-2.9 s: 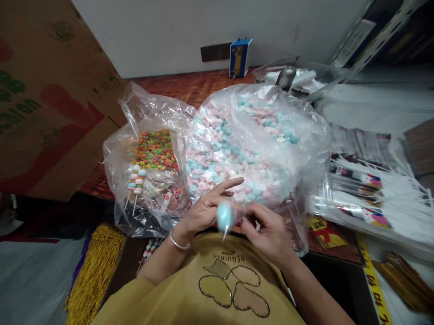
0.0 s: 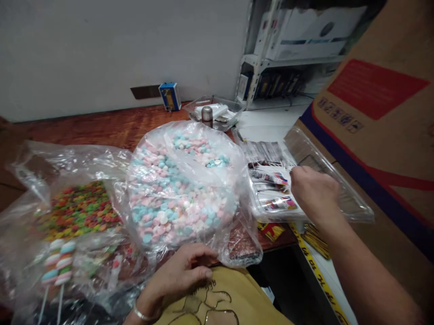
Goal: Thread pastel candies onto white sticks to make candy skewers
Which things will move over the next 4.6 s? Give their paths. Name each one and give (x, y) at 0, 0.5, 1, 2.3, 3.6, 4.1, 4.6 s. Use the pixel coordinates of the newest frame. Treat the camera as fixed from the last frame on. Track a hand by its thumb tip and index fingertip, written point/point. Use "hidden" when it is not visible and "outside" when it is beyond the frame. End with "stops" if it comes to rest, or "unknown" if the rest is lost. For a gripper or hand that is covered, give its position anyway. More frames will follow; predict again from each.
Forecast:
clear printed candy wrapper: (226, 211) (185, 221) (179, 221) (170, 224) (167, 225) outside outside
clear printed candy wrapper: hidden hidden (186, 194) (194, 197) stops
left hand: (216, 274)/(222, 258) (172, 215)/(178, 214) (153, 213)/(166, 214) (141, 228)/(152, 229) (139, 221)/(149, 234) outside outside
right hand: (297, 177)/(289, 183) (190, 218)/(192, 200) (198, 194)/(200, 197) (173, 226)/(167, 224) (165, 238)/(153, 228) (93, 282)/(86, 289) (54, 299)/(65, 291)

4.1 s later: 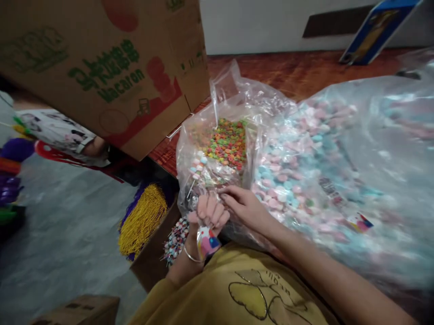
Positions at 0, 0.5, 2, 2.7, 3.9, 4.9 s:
pastel candy skewer on a white stick: (199, 169) (201, 169) (296, 222) (296, 220) (299, 216) (300, 215)
clear printed candy wrapper: (206, 233) (186, 223) (253, 194) (270, 192) (282, 190) (289, 192)
left hand: (191, 215)/(202, 217) (171, 207)/(184, 213) (261, 186)/(247, 182) (281, 181)/(274, 181) (294, 183)/(296, 196) (308, 184)/(296, 187)
right hand: (222, 197)/(219, 199) (192, 183)/(194, 182) (375, 295)/(350, 272) (331, 272)/(316, 269) (318, 255)/(309, 249) (314, 249)/(311, 239)

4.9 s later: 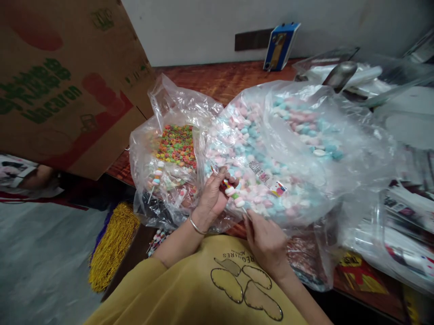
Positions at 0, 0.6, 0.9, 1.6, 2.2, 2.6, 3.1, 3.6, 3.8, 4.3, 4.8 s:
pastel candy skewer on a white stick: (233, 194) (233, 193) (233, 193) (235, 192) (237, 192) (238, 191) (239, 189) (241, 184) (233, 187) (235, 188) (237, 188)
clear printed candy wrapper: (219, 178) (221, 180) (218, 177) (221, 176) (222, 177) (224, 177) (225, 174) (230, 167) (218, 172) (223, 175) (228, 174)
left hand: (227, 168)/(225, 172) (229, 166)/(232, 176) (220, 164)/(227, 178) (224, 167)/(230, 171) (229, 171)/(229, 181) (231, 172)/(235, 181) (230, 171)/(236, 174) (224, 169)/(234, 171) (220, 158)/(227, 156) (234, 161)/(238, 166) (239, 168)/(243, 176)
right hand: (245, 218)/(245, 211) (245, 215)/(240, 219) (249, 217)/(247, 210) (250, 216)/(242, 217) (251, 219)/(247, 215) (250, 217)/(246, 211) (253, 209)/(246, 217) (257, 210)/(250, 214) (251, 209)/(246, 217) (247, 213)/(247, 209) (248, 209)/(245, 211)

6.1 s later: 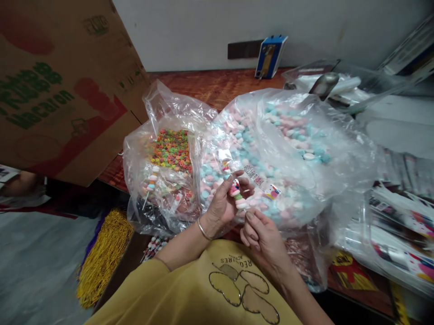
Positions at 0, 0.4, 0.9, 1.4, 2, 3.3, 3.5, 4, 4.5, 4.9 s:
pastel candy skewer on a white stick: (235, 192) (237, 193) (234, 190) (234, 193) (236, 188) (243, 179) (242, 182) (243, 181) (251, 176) (242, 184)
clear printed candy wrapper: (229, 175) (228, 177) (225, 178) (225, 180) (231, 181) (243, 179) (243, 183) (246, 184) (253, 179) (244, 186)
left hand: (235, 176)/(239, 175) (234, 173)/(238, 181) (231, 169)/(231, 167) (236, 171)/(235, 172) (237, 177)/(244, 179) (259, 195)/(263, 196) (260, 199)/(266, 197) (263, 198)/(260, 203) (264, 200)/(263, 203) (263, 201)/(257, 206)
right hand: (247, 211)/(243, 218) (246, 218)/(242, 215) (245, 216)/(240, 223) (247, 213)/(245, 208) (248, 210)/(243, 221) unknown

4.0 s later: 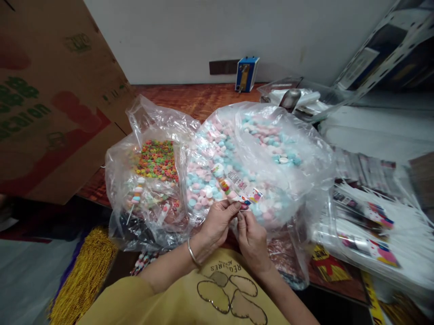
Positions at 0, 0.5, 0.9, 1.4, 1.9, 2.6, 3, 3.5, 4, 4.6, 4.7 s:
pastel candy skewer on a white stick: (226, 187) (233, 182) (225, 190) (225, 192) (225, 212) (234, 211) (246, 218) (261, 217) (254, 205) (251, 261) (252, 264)
clear printed candy wrapper: (229, 190) (234, 185) (227, 191) (225, 192) (224, 210) (234, 211) (248, 217) (263, 216) (255, 203) (251, 261) (252, 264)
gold twist tie: hidden hidden hidden hidden hidden hidden (287, 239) (246, 224) (245, 224) (241, 230) (244, 231)
left hand: (242, 202)/(242, 207) (244, 203)/(245, 207) (244, 205)/(241, 210) (243, 209)/(237, 206) (235, 230)/(233, 233) (219, 220)/(218, 224) (226, 219)/(232, 223) (237, 223)/(244, 221) (252, 222)/(243, 222) (245, 231)/(240, 235) (239, 228)/(244, 233)
right hand: (240, 216)/(235, 221) (244, 215)/(240, 215) (243, 214)/(242, 209) (243, 217)/(237, 213) (234, 229)/(227, 234) (278, 252)/(275, 254) (281, 252)/(275, 249) (247, 227)/(245, 235) (250, 223)/(248, 220) (246, 236)/(245, 242) (249, 235)/(247, 241)

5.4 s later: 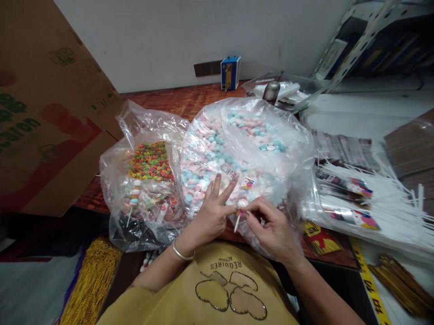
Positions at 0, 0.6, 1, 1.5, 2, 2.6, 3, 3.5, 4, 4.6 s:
pastel candy skewer on a white stick: (242, 208) (212, 238) hidden hidden hidden hidden hidden hidden hidden hidden
clear printed candy wrapper: (242, 206) (212, 238) hidden hidden hidden hidden hidden hidden hidden hidden
clear printed candy wrapper: (237, 177) (237, 177) (237, 177) (246, 177) (230, 189) (228, 193) (222, 187) (223, 192) (220, 192) (128, 275)
left hand: (230, 211)/(243, 216) (214, 237)/(219, 232) (138, 280)/(143, 266) (234, 221)/(237, 214) (233, 188)/(231, 190) (227, 186)/(226, 194) (215, 182)/(216, 189) (222, 189)/(219, 194) (210, 181)/(213, 190) (96, 266)/(123, 260)
right hand: (247, 213)/(246, 219) (202, 226)/(201, 223) (212, 207)/(212, 211) (247, 181)/(246, 175) (244, 191)/(245, 184) (238, 192)/(251, 211) (240, 197)/(240, 191) (233, 196)/(233, 202) (229, 205)/(228, 197) (126, 217)/(128, 223)

